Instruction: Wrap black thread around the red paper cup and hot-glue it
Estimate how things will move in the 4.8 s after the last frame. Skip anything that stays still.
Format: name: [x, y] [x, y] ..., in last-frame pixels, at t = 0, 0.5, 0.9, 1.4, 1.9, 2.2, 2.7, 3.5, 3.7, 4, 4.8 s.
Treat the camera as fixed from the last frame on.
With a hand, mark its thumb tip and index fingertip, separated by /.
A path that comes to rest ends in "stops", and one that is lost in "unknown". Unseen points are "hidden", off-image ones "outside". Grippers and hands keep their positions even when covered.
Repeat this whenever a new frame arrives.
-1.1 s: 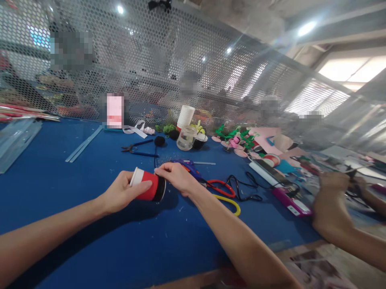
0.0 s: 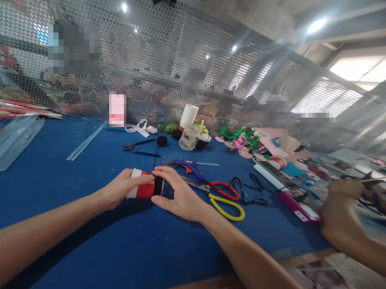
red paper cup: [145, 185] [149, 189] [148, 195] [148, 191] [146, 185] [144, 183] [140, 182] [139, 182] [139, 182] [138, 182] [143, 184]
blue hot glue gun: [189, 166] [189, 166] [189, 166] [189, 166] [185, 162] [190, 162] [179, 180] [177, 186] [177, 187] [177, 187] [181, 180]
left hand: [154, 177]/[151, 185] [158, 184]/[150, 193] [156, 188]/[149, 195] [155, 182]/[147, 194] [153, 176]/[143, 191] [150, 172]/[144, 184] [149, 167]/[146, 175] [149, 167]/[145, 175] [148, 167]/[145, 174] [148, 167]/[145, 175] [150, 173]/[150, 183]
right hand: [155, 200]/[152, 174] [165, 180]/[159, 166] [158, 188]/[143, 176] [181, 160]/[176, 153] [193, 169]/[193, 162] [185, 173]/[185, 176] [178, 189]/[178, 188] [180, 192]/[177, 193] [180, 193]/[176, 194] [181, 194]/[178, 195] [183, 188]/[182, 192]

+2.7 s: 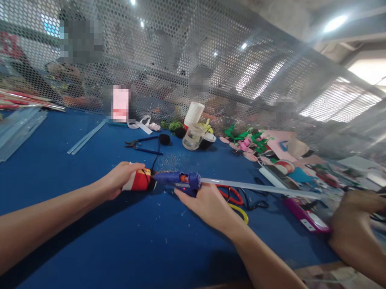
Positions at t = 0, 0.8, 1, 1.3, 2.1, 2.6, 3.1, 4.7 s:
blue hot glue gun: [181, 181] [179, 187] [179, 188] [179, 188] [183, 181] [184, 179] [183, 177] [180, 189]
left hand: [150, 165]/[147, 172] [150, 164]/[146, 172] [149, 164]/[146, 172] [150, 164]/[146, 172] [151, 171]/[150, 181] [150, 173]/[148, 182] [151, 175]/[141, 186] unknown
right hand: [179, 189]/[179, 188] [182, 193]/[178, 194] [182, 194]/[178, 194] [182, 194]/[179, 195] [185, 188]/[183, 192] [183, 187]/[186, 194] [182, 186]/[186, 194] [185, 196]/[181, 196]

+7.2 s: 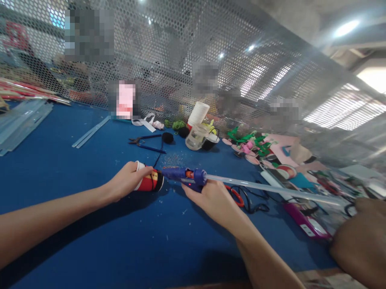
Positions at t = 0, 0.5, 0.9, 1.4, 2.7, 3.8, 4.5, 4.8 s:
red paper cup: [148, 179] [149, 179] [152, 180] [155, 185] [156, 188] [157, 186] [155, 187] [153, 186]
blue hot glue gun: [187, 176] [190, 168] [197, 158] [200, 167] stops
black thread: [158, 159] [158, 159] [158, 159] hidden [178, 166] [169, 159] [167, 161] [166, 161]
left hand: [153, 168]/[146, 180] [155, 168]/[146, 181] [157, 176]/[143, 189] [158, 184]/[146, 195] [163, 183]/[151, 192] [160, 194]/[153, 200] [161, 185]/[158, 190] [161, 180]/[161, 183]
right hand: [188, 183]/[184, 186] [184, 177]/[189, 182] [195, 159]/[196, 170] unknown

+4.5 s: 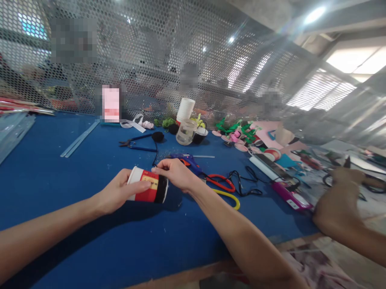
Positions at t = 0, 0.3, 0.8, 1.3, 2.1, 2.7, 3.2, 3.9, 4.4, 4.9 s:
red paper cup: [148, 186] [146, 186] [139, 176] [141, 178] [142, 179] [147, 184] [147, 186] [142, 177] stops
blue hot glue gun: [189, 162] [189, 162] [189, 162] [189, 162] [189, 162] [189, 162] [189, 162] [184, 152] [181, 163] [180, 167]
left hand: [153, 184]/[152, 189] [152, 179]/[153, 182] [143, 164]/[147, 168] [147, 166]/[150, 170] [149, 167]/[153, 174] [155, 182]/[152, 188] [155, 178]/[152, 188] [147, 173]/[146, 182] [150, 172]/[141, 184] [150, 171]/[141, 183]
right hand: [151, 169]/[156, 175] [152, 171]/[155, 177] [155, 166]/[159, 170] [151, 180]/[160, 180] [154, 183]/[163, 186] [165, 171]/[157, 165] [168, 167]/[159, 161] [190, 161]/[191, 154] [178, 175]/[178, 179] [175, 178]/[183, 187]

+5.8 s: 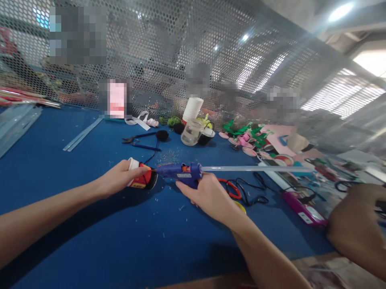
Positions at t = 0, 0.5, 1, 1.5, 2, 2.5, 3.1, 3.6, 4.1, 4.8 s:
blue hot glue gun: [183, 172] [182, 175] [182, 176] [179, 181] [179, 183] [179, 184] [184, 176] [184, 176] [185, 176] [187, 172]
left hand: [152, 169]/[143, 181] [150, 169]/[149, 179] [151, 167]/[151, 176] [150, 166]/[152, 174] [150, 166]/[153, 174] [150, 165]/[153, 174] [151, 170]/[148, 182] [151, 171]/[148, 182] [152, 171]/[146, 184] [150, 178]/[136, 186]
right hand: [180, 183]/[190, 194] [182, 184]/[185, 193] [180, 184]/[183, 190] [181, 188]/[178, 190] [182, 190]/[178, 191] [181, 191]/[179, 192] [182, 185]/[181, 188] [183, 185]/[183, 191] [182, 185]/[189, 195] [183, 181]/[197, 196]

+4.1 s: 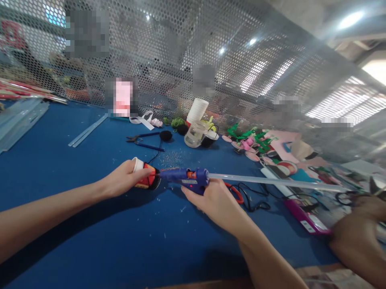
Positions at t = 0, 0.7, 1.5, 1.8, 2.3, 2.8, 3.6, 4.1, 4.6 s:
blue hot glue gun: [189, 177] [190, 173] [190, 173] [186, 178] [179, 186] [185, 177] [192, 160] [192, 158] [203, 167]
left hand: [155, 170]/[149, 182] [153, 177]/[139, 184] [153, 175]/[141, 183] [154, 169]/[149, 180] [152, 166]/[153, 175] [154, 168]/[146, 181] [153, 174]/[140, 183] [154, 177]/[137, 186] [156, 179]/[145, 190]
right hand: [185, 186]/[191, 196] [186, 182]/[200, 198] [185, 184]/[198, 197] [185, 187]/[190, 196] [182, 194]/[178, 190] [184, 186]/[187, 193] [185, 169]/[188, 172] [189, 156]/[194, 164] [154, 153]/[153, 158]

